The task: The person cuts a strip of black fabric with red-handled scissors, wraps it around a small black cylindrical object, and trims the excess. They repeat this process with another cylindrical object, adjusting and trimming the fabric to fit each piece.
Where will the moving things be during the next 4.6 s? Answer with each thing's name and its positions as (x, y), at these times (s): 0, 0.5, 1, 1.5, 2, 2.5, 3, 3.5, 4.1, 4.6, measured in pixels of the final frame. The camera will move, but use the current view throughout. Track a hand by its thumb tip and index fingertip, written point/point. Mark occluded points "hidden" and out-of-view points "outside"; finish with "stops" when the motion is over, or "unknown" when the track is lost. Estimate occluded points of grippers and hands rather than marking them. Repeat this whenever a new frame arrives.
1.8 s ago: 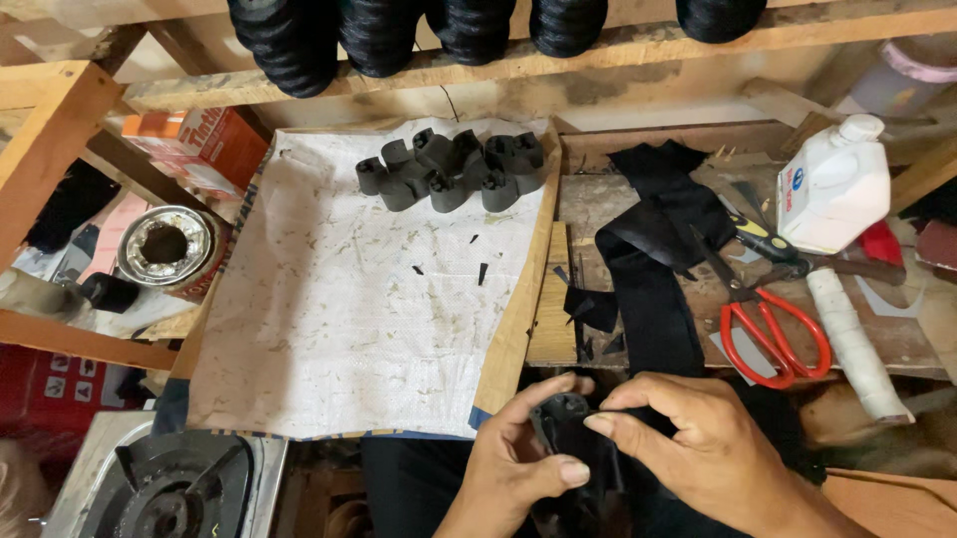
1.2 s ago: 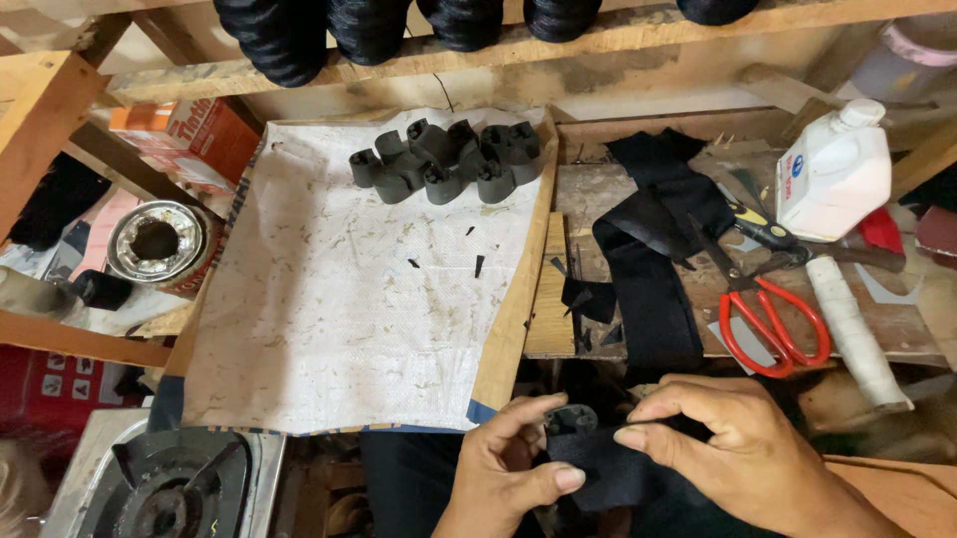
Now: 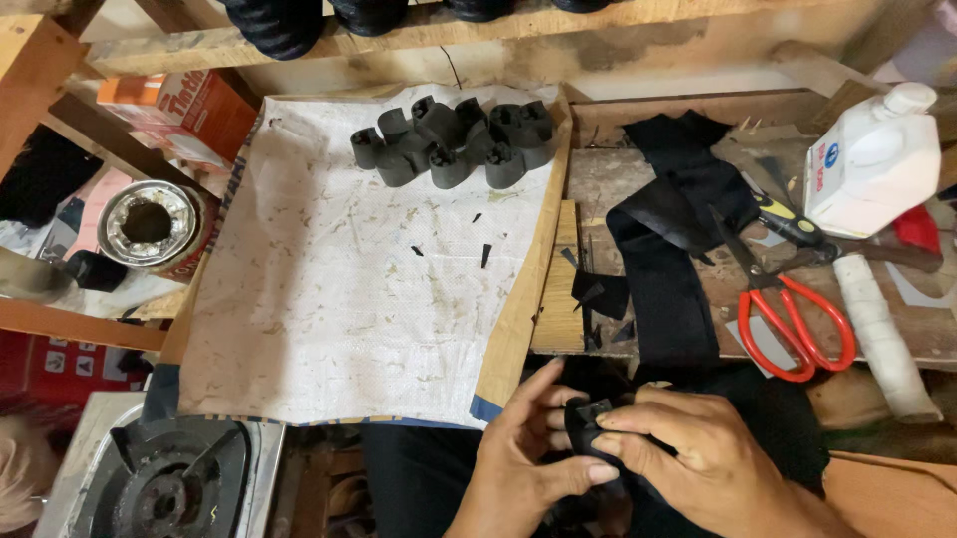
red-handled scissors: (770, 291) (770, 291) (770, 291) (770, 291) (770, 291) (770, 291) (770, 291) (770, 291) (769, 297) (687, 484)
black fabric-wrapped cylindrical heel block: (592, 439) (579, 455) (585, 479) (585, 444) (583, 467) (595, 459) (569, 420) (549, 401) (550, 383) (542, 376)
left hand: (602, 474)/(560, 369) (584, 494)/(555, 388) (569, 518)/(582, 423) (602, 488)/(570, 397) (587, 499)/(571, 430) (593, 492)/(573, 392) (575, 444)/(551, 370) (546, 422)/(522, 354) (542, 402)/(520, 334) (531, 392)/(509, 329)
right hand: (611, 447)/(613, 425) (639, 465)/(651, 459) (619, 472)/(633, 470) (625, 467)/(627, 449) (636, 470)/(635, 460) (626, 464)/(632, 444) (637, 425)/(634, 400) (763, 325)/(781, 301) (798, 344)/(806, 310) (675, 508)/(657, 476)

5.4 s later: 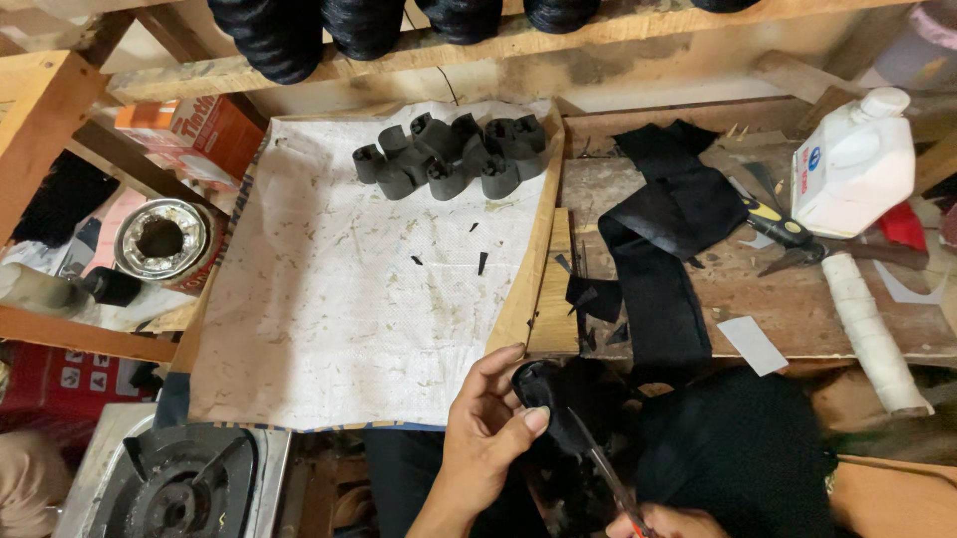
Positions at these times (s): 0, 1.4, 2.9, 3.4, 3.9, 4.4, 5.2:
red-handled scissors: (625, 501) (622, 504) (616, 489) (617, 487) (616, 481) (693, 374) (722, 284)
black fabric-wrapped cylindrical heel block: (550, 398) (548, 400) (551, 397) (554, 405) (555, 408) (543, 400) (580, 420)
left hand: (540, 418)/(521, 350) (539, 416)/(520, 355) (545, 412)/(526, 353) (556, 422)/(536, 356) (558, 426)/(538, 362) (533, 417)/(515, 355) (579, 458)/(562, 384)
right hand: (629, 523)/(611, 500) (629, 530)/(615, 531) (632, 529)/(624, 510) (620, 501)/(613, 513) (626, 525)/(620, 510) (683, 408)/(702, 399) (594, 454)/(606, 435)

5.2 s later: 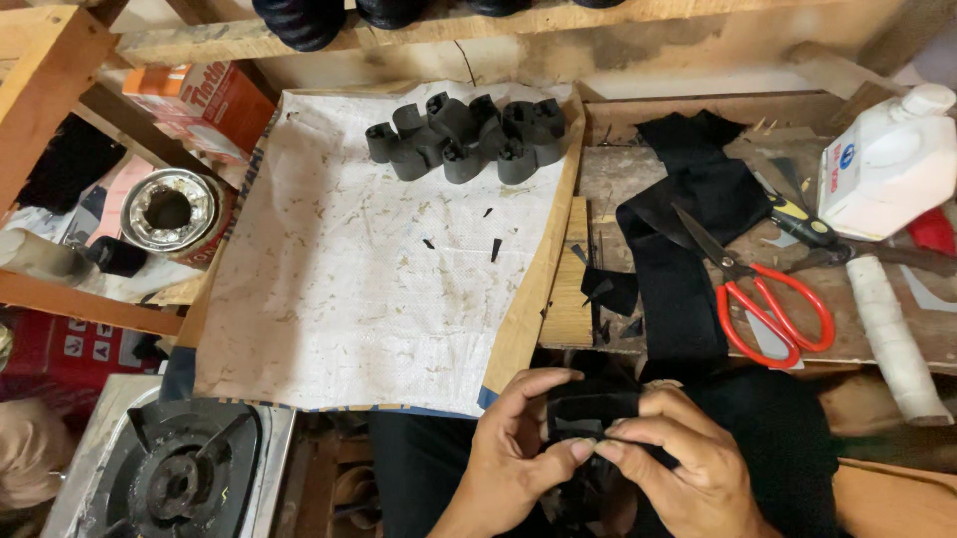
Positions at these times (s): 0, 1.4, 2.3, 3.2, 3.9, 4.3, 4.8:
red-handled scissors: (745, 282) (738, 278) (648, 366) (679, 390) (659, 427) (646, 432) (651, 433)
black fabric-wrapped cylindrical heel block: (589, 414) (536, 338) (546, 327) (541, 354) (543, 375) (543, 386) (553, 393)
left hand: (587, 452)/(572, 377) (553, 354)/(527, 303) (563, 346)/(548, 298) (548, 360)/(544, 323) (579, 403)/(533, 345) (583, 410)/(534, 350) (594, 422)/(557, 354)
right hand: (601, 449)/(614, 430) (747, 316)/(778, 284) (642, 419)/(680, 354) (669, 428)/(693, 387) (654, 489)/(671, 404) (639, 490)/(658, 423) (645, 493)/(666, 411)

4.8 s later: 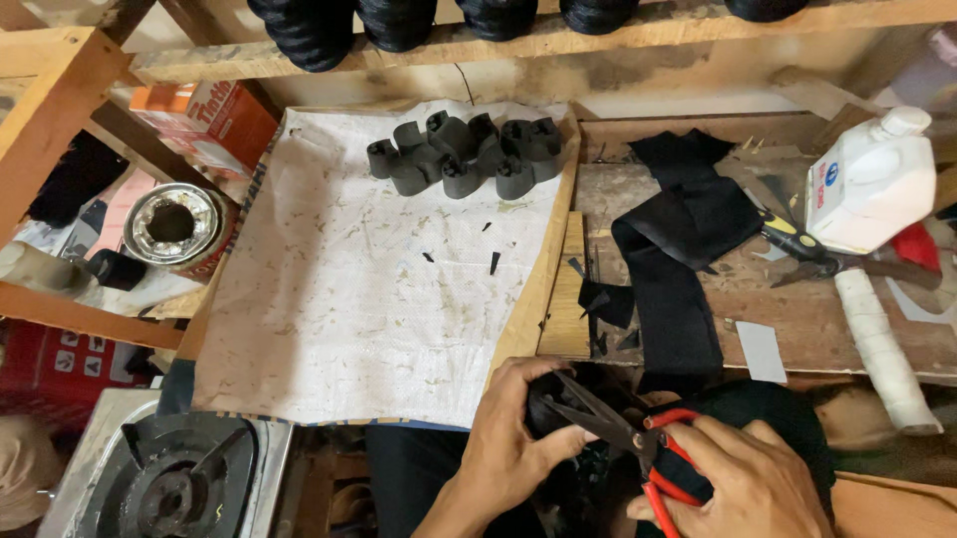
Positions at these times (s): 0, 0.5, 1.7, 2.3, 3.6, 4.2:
red-handled scissors: (649, 444) (657, 446) (665, 461) (665, 458) (686, 431) (680, 454)
left hand: (593, 434)/(555, 366) (586, 435)/(554, 364) (571, 429)/(535, 382) (589, 429)/(547, 389) (555, 427)/(539, 368) (558, 429)/(542, 366)
right hand: (644, 507)/(664, 423) (656, 490)/(664, 450) (679, 520)/(688, 464) (654, 521)/(674, 449) (683, 482)/(692, 436) (684, 514)/(698, 442)

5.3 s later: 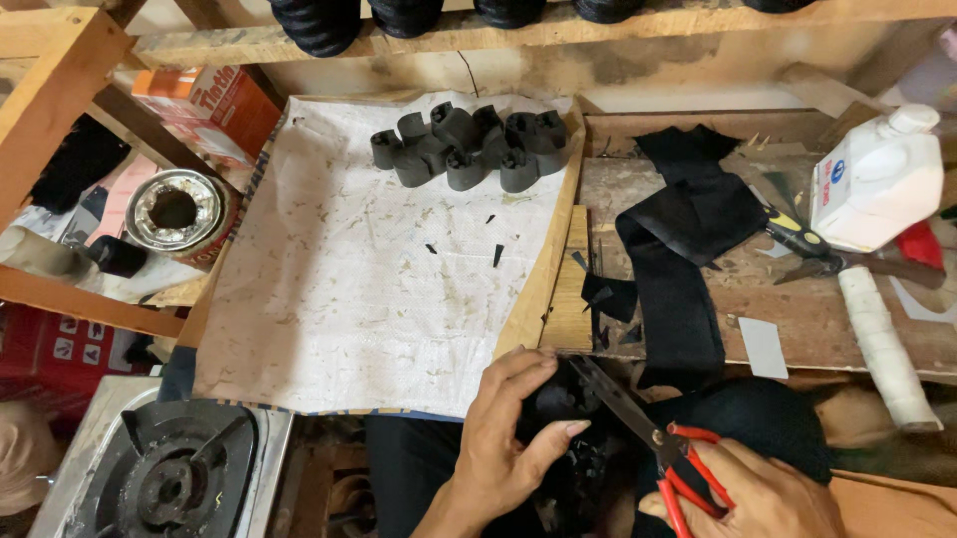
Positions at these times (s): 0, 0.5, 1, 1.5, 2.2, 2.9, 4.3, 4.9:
red-handled scissors: (668, 450) (659, 441) (678, 436) (680, 455) (678, 456) (674, 455) (691, 389) (743, 305)
black fabric-wrapped cylindrical heel block: (553, 403) (562, 410) (565, 404) (541, 402) (545, 417) (551, 419) (570, 388) (551, 356)
left hand: (575, 427)/(551, 366) (586, 439)/(560, 376) (574, 436)/(559, 373) (539, 421)/(545, 369) (537, 431)/(553, 382) (537, 431)/(558, 382) (544, 382)/(575, 356) (519, 313)/(566, 331)
right hand: (660, 506)/(680, 443) (650, 500)/(672, 439) (668, 487)/(683, 434) (694, 509)/(703, 438) (687, 506)/(696, 436) (672, 505)/(694, 442) (671, 422)/(687, 388) (745, 330)/(769, 307)

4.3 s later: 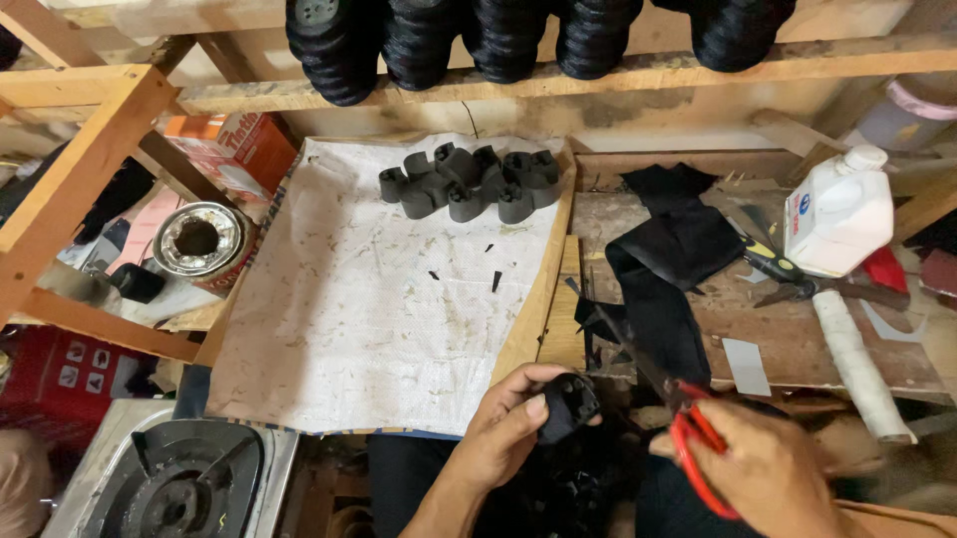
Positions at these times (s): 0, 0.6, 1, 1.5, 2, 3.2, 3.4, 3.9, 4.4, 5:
red-handled scissors: (680, 407) (727, 328) (738, 334) stops
black fabric-wrapped cylindrical heel block: (565, 407) (547, 377) (582, 355) (574, 345) (583, 354) (587, 348) (586, 350) (597, 345) (599, 358) (591, 356)
left hand: (541, 399)/(570, 376) (516, 335)/(561, 353) (559, 305)/(590, 306) (544, 301)/(570, 283) (542, 309)/(568, 298) (578, 343)/(585, 299) (594, 353)/(581, 300) (609, 367)/(589, 302) (605, 385)/(593, 322) (598, 383)/(592, 326)
right hand: (664, 442)/(678, 408) (732, 352)/(754, 331) (628, 327)/(605, 325) (594, 334)/(564, 323) (581, 373)/(564, 324) (579, 374)/(590, 314) (576, 375)/(587, 316) (629, 330)/(600, 345) (612, 351)/(594, 346) (612, 362)/(586, 351)

